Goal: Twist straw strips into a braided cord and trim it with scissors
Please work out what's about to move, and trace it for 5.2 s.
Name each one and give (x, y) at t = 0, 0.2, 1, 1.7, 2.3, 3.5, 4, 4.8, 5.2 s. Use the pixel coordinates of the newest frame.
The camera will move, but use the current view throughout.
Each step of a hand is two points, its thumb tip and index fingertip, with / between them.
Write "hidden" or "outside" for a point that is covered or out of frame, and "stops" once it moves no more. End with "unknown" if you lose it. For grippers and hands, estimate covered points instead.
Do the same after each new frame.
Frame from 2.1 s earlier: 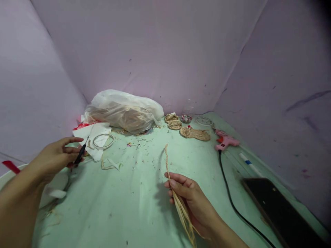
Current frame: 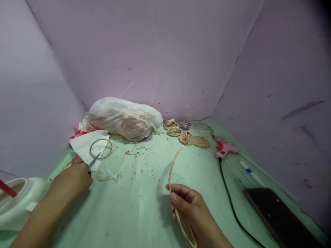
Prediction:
black-handled scissors: (91, 165) (98, 162) (93, 168) stops
braided straw cord: (170, 190) (166, 189) (150, 225) (166, 231) (160, 235) (165, 200) (169, 192) (167, 199) (166, 201)
left hand: (90, 175)/(88, 176) (98, 168)/(93, 177) (154, 188)/(148, 193) (162, 200)/(156, 203) (154, 182)/(152, 190) (168, 183)/(164, 189) (165, 173)/(166, 183) (166, 177)/(159, 187) (164, 173)/(159, 180)
right hand: (168, 193)/(167, 189) (164, 197)/(165, 197) (152, 234)/(152, 231) (158, 213)/(161, 219) (153, 218)/(154, 226) (161, 196)/(159, 207) (165, 191)/(162, 200) (163, 199)/(165, 215) (164, 199)/(163, 213)

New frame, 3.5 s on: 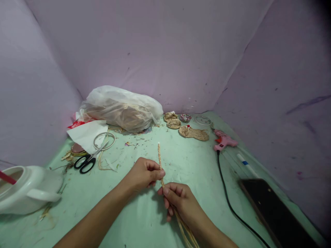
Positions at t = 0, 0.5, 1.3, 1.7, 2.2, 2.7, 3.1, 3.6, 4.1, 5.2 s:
braided straw cord: (164, 189) (168, 181) (165, 187) (165, 189) (157, 189) (165, 190) (164, 190) (163, 195) (163, 191) (169, 179)
left hand: (167, 173)/(162, 179) (164, 164)/(164, 173) (165, 167)/(158, 176) (163, 164)/(158, 170) (156, 163)/(152, 168) (167, 172)/(162, 176) (160, 160)/(155, 165) (158, 162)/(151, 167) (152, 151)/(147, 156) (172, 184)/(169, 185)
right hand: (160, 185)/(157, 195) (164, 181)/(161, 188) (161, 188)/(163, 201) (163, 188)/(161, 200) (157, 210)/(162, 229) (162, 186)/(162, 198) (160, 187)/(160, 196) (158, 192)/(162, 203) (162, 187)/(158, 198) (169, 184)/(167, 179)

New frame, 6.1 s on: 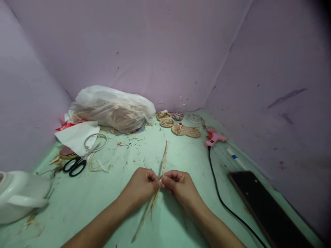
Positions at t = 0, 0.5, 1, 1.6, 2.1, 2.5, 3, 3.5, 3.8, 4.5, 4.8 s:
braided straw cord: (162, 176) (164, 175) (160, 173) (158, 172) (157, 170) (158, 169) (161, 174) (163, 176) (165, 172) (162, 174) (160, 174)
left hand: (159, 184)/(158, 189) (160, 185)/(164, 192) (162, 184)/(161, 187) (157, 184)/(157, 188) (156, 179)/(149, 178) (157, 183)/(155, 183) (164, 179)/(161, 186) (159, 179)/(160, 186) (159, 195)/(164, 194) (164, 184)/(165, 190) (161, 185)/(161, 190)
right hand: (161, 177)/(161, 182) (161, 176)/(162, 179) (160, 182)/(160, 175) (164, 180)/(161, 175) (163, 192)/(152, 191) (156, 196)/(150, 196) (157, 179)/(156, 181) (163, 178)/(163, 182) (163, 178)/(166, 181) (160, 179)/(163, 183) (162, 181)/(161, 184)

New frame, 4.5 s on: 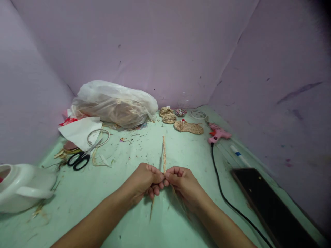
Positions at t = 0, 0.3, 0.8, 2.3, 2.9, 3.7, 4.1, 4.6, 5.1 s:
left hand: (167, 179)/(167, 185) (164, 180)/(163, 185) (160, 179)/(162, 183) (160, 175)/(162, 181) (166, 183)/(171, 179) (163, 179)/(161, 183) (160, 177)/(160, 181) (161, 176)/(160, 179) (163, 179)/(164, 184)
right hand: (162, 174)/(165, 178) (164, 176)/(163, 179) (166, 178)/(162, 184) (166, 173)/(166, 180) (165, 171)/(167, 178) (165, 174)/(162, 178) (166, 179)/(162, 183) (168, 179)/(167, 186) (163, 177)/(165, 184)

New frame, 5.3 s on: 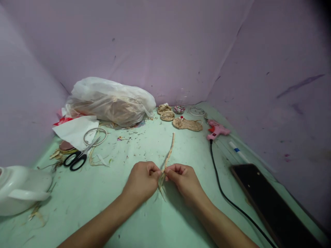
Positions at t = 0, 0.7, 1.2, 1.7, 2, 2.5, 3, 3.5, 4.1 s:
braided straw cord: (164, 167) (167, 163) (163, 164) (163, 164) (160, 163) (157, 162) (165, 166) (167, 165) (165, 167)
left hand: (160, 172)/(160, 179) (168, 192)/(172, 188) (164, 175)/(163, 180) (160, 175)/(160, 180) (158, 174)/(159, 177) (158, 170)/(156, 175) (165, 174)/(165, 182) (161, 173)/(161, 181) (165, 173)/(168, 179)
right hand: (164, 170)/(165, 176) (164, 167)/(167, 174) (161, 171)/(163, 178) (165, 172)/(160, 174) (164, 177)/(160, 181) (163, 182)/(161, 184) (160, 169)/(164, 177) (165, 169)/(167, 174) (161, 171)/(165, 177)

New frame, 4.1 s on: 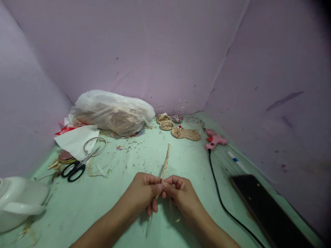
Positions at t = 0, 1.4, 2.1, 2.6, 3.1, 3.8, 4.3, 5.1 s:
left hand: (164, 184)/(167, 190) (160, 185)/(159, 191) (160, 186)/(158, 189) (162, 185)/(160, 192) (159, 184)/(159, 193) (167, 190)/(169, 195) (161, 188)/(162, 193) (159, 188)/(157, 189)
right hand: (160, 182)/(164, 188) (169, 183)/(166, 187) (160, 203)/(155, 203) (162, 183)/(161, 192) (163, 178)/(164, 185) (161, 179)/(162, 188) (165, 182)/(162, 191) (161, 198)/(158, 200)

